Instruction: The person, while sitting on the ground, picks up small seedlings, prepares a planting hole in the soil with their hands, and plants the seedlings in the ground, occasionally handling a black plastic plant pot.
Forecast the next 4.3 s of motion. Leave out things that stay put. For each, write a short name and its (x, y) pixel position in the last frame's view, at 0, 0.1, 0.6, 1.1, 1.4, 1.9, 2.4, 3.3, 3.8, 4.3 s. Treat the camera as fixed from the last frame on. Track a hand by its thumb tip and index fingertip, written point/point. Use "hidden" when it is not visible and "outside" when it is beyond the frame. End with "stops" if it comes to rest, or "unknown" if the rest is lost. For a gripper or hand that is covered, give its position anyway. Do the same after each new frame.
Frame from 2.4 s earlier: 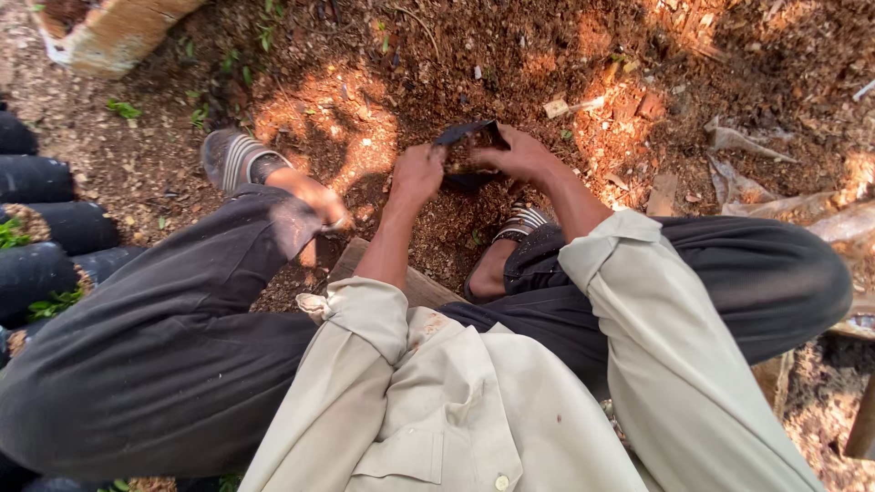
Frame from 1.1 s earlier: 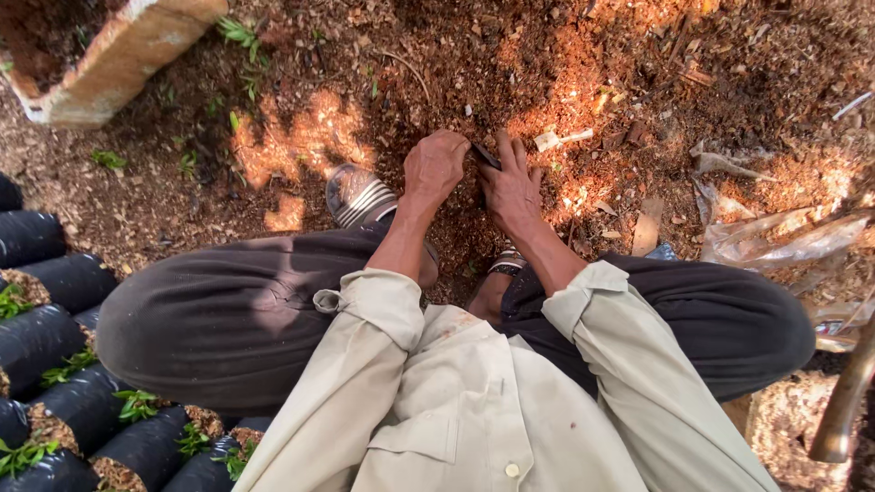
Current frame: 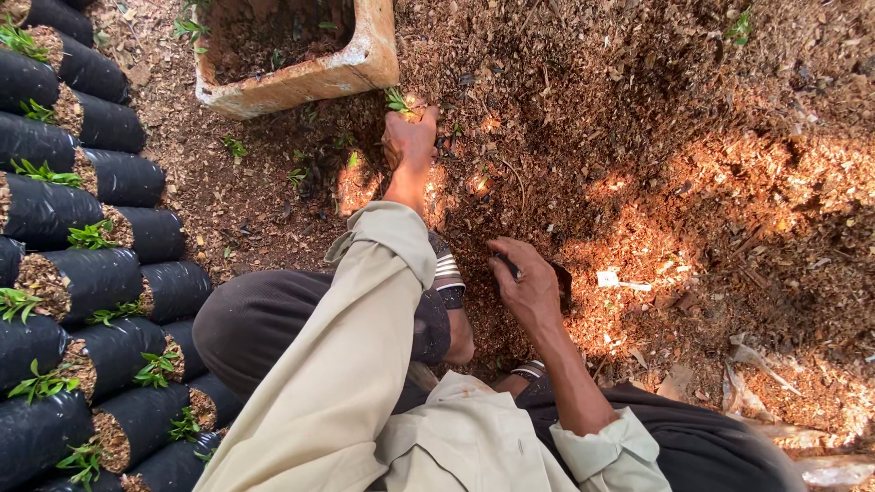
bunch of green seedlings: (398, 102) (398, 102) (501, 184) (522, 207) (530, 205) (547, 191) (533, 198) (533, 213) (543, 208) (536, 207)
small green seedling: hidden hidden (396, 142) (396, 142) (396, 142) (458, 142) hidden hidden hidden hidden
left hand: (436, 108)/(397, 113) (429, 113)/(407, 118) (488, 207)/(499, 183) (454, 182)/(444, 167) (411, 130)/(404, 143) (458, 157)/(458, 157) (512, 204)/(512, 200) (508, 227)/(510, 215) (505, 228)/(507, 215) (516, 236)/(514, 224)
right hand: (492, 263)/(490, 242) (489, 258)/(487, 237) (508, 223)/(522, 185) (511, 235)/(514, 218) (517, 233)/(520, 213) (536, 222)/(538, 203) (534, 224)/(530, 207) (519, 232)/(517, 215) (526, 228)/(530, 211) (526, 228)/(523, 210)

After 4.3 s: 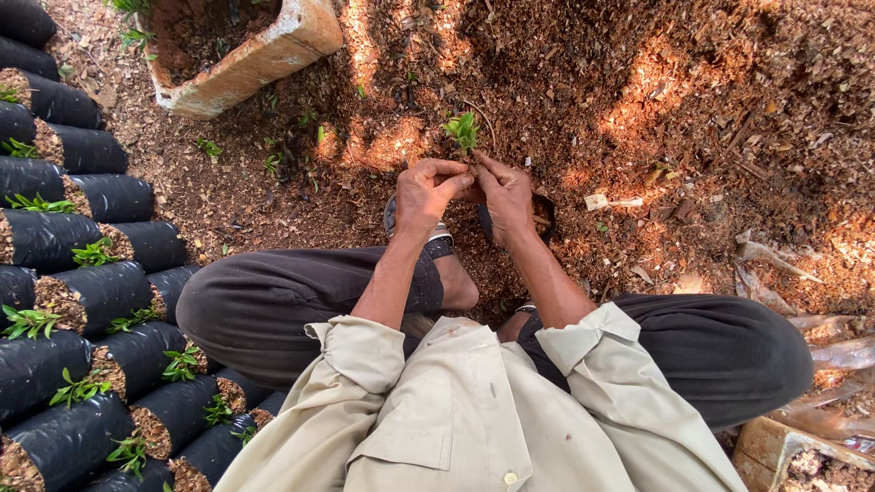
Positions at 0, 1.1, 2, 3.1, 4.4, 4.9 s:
bunch of green seedlings: (463, 135) (453, 158) (436, 150) (458, 171) (473, 151) (478, 142)
left hand: (467, 177)/(464, 165) (457, 183)/(447, 153) (443, 184)/(440, 162) (441, 189)/(444, 173) (434, 174)/(441, 161) (316, 48)/(317, 45)
right hand: (477, 167)/(472, 150) (469, 175)/(468, 162) (455, 191)/(448, 162) (460, 192)/(461, 179) (464, 181)/(454, 163) (472, 173)/(471, 165)

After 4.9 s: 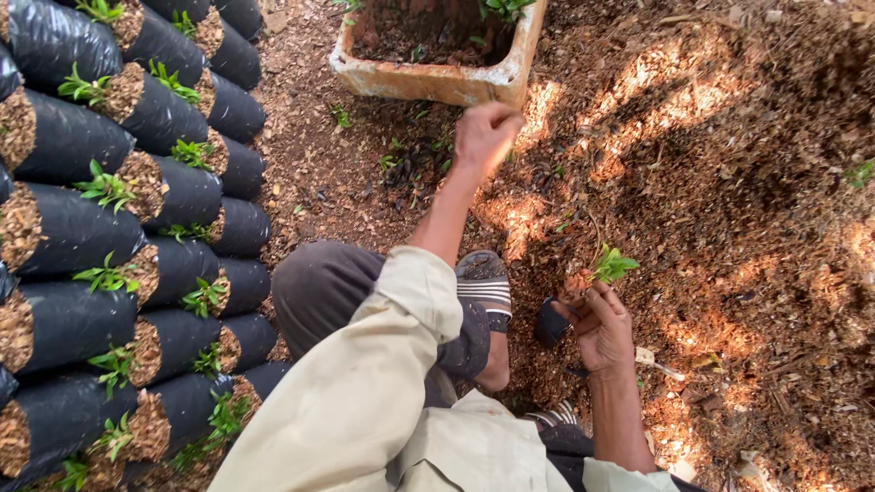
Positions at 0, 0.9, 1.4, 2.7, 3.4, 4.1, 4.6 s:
bunch of green seedlings: (608, 269) (603, 278) (602, 280) (640, 254) (640, 250) (629, 259) (617, 262)
left hand: (520, 121)/(520, 118) (478, 6)/(473, 3) (475, 7)/(469, 4) (569, 136)/(563, 140) (625, 270)/(603, 268) (561, 239)/(559, 250) (597, 279)/(597, 267)
right hand: (588, 291)/(589, 283) (586, 301)/(586, 282) (586, 303)/(585, 286) (618, 276)/(618, 262) (630, 284)/(630, 269) (610, 286)/(621, 274) (599, 286)/(605, 275)

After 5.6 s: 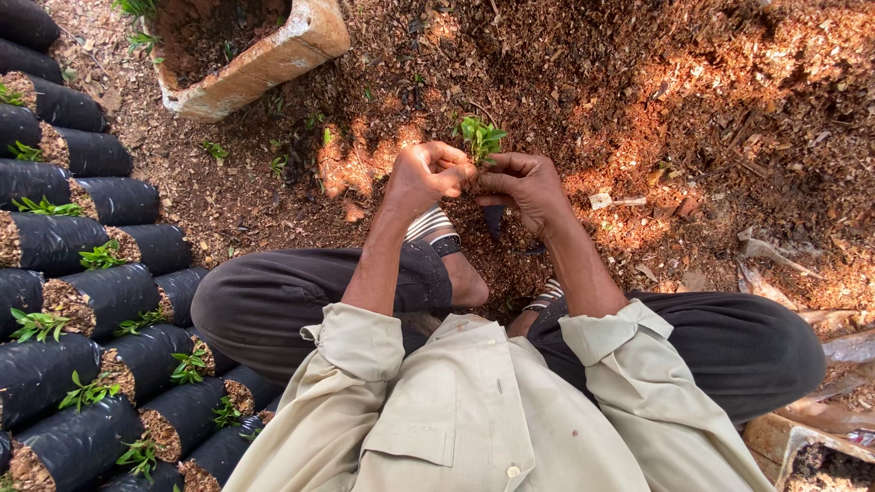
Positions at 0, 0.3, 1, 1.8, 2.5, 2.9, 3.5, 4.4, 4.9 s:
black plastic plant bag: (510, 221) (510, 221) (520, 206) (526, 210) (525, 213) (527, 209) (528, 215) (515, 222) (525, 227)
bunch of green seedlings: (480, 141) (487, 147) (531, 167) (570, 192) (564, 191) (574, 173) (558, 209) (592, 208) (592, 208)
left hand: (470, 169)/(466, 164) (472, 172)/(470, 160) (520, 184)/(516, 171) (524, 218)/(528, 204) (517, 220)/(525, 205) (525, 217)/(527, 202) (519, 227)/(528, 210) (495, 208)/(504, 177) (512, 200)/(504, 193)
right hand: (487, 177)/(483, 161) (485, 176)/(485, 159) (551, 191)/(564, 166) (559, 183)/(542, 124) (640, 212)/(639, 186) (596, 128)/(663, 91) (580, 188)/(590, 167) (543, 218)/(544, 195) (580, 147)/(583, 108)

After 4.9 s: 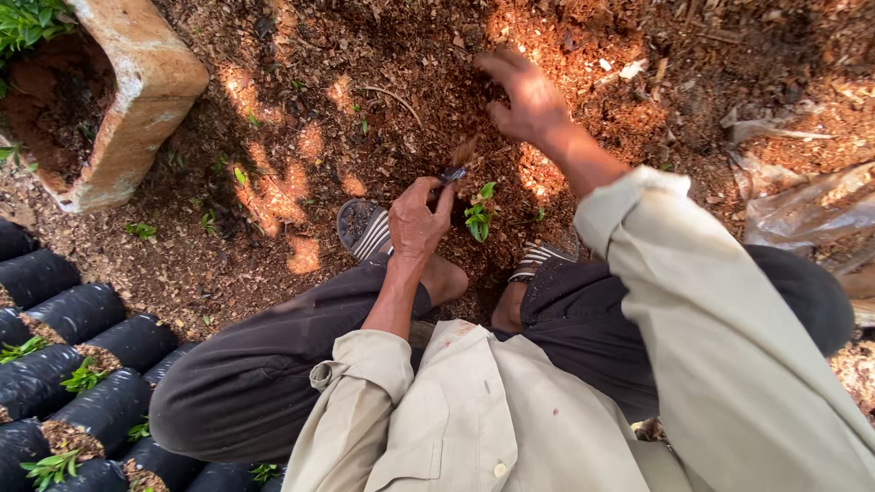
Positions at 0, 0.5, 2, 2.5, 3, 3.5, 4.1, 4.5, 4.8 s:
black plastic plant bag: (474, 208) (479, 200) (492, 191) (495, 191) (498, 195) (497, 187) (482, 195) (482, 209) (484, 209)
bunch of green seedlings: (479, 215) (479, 215) (479, 215) (479, 215) (479, 215) (501, 186) (481, 209) (483, 227) (483, 227)
left hand: (447, 189)/(438, 184) (465, 175)/(466, 150) (464, 165)/(472, 146) (464, 160)/(461, 162) (508, 229)/(488, 167) (499, 200)/(486, 167) (464, 209)/(447, 153) (454, 182)/(455, 179) (456, 191)/(450, 166)
right hand: (495, 105)/(482, 62) (536, 190)/(505, 155) (531, 152)/(520, 125) (519, 183)/(486, 163) (503, 125)/(451, 120) (544, 173)/(517, 157) (514, 212)/(512, 171) (506, 205)/(481, 174) (501, 206)/(486, 187)

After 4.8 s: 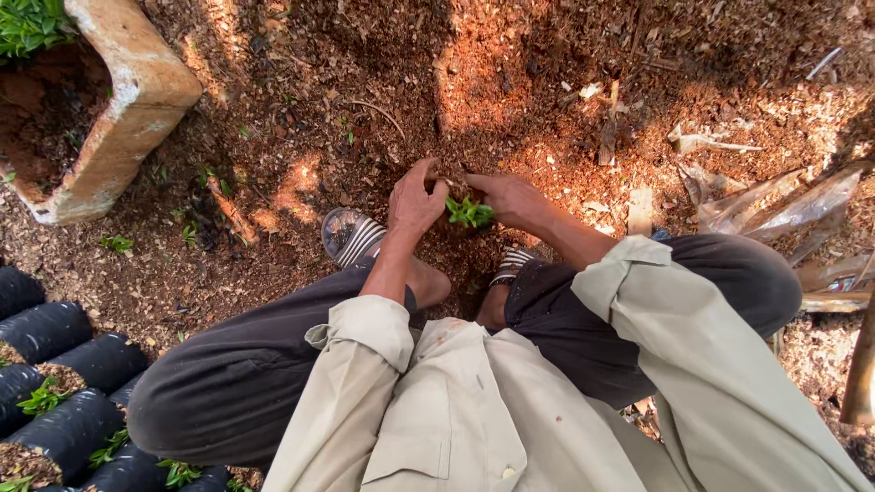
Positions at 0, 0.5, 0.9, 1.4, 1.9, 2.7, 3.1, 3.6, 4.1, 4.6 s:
black plastic plant bag: (466, 200) (462, 201) (464, 203) (460, 199) (465, 195) (468, 208) (470, 206) (470, 216) stops
bunch of green seedlings: (469, 213) (469, 213) (469, 213) (459, 198) (459, 194) (467, 214) (468, 224) stops
left hand: (438, 182)/(432, 159) (435, 177)/(435, 172) (464, 230)/(462, 181) (465, 209)/(456, 176) (465, 207)/(454, 176) (444, 195)/(434, 179) (441, 194)/(439, 176) (438, 191)/(437, 183) (445, 192)/(443, 187) (443, 199)/(447, 184)
right hand: (482, 198)/(468, 179) (493, 183)/(457, 177) (495, 126)/(449, 131) (476, 168)/(433, 155) (504, 184)/(491, 173) (493, 217)/(493, 180) (515, 195)/(493, 164) (497, 212)/(470, 194) (492, 215)/(467, 186) (491, 198)/(477, 173)

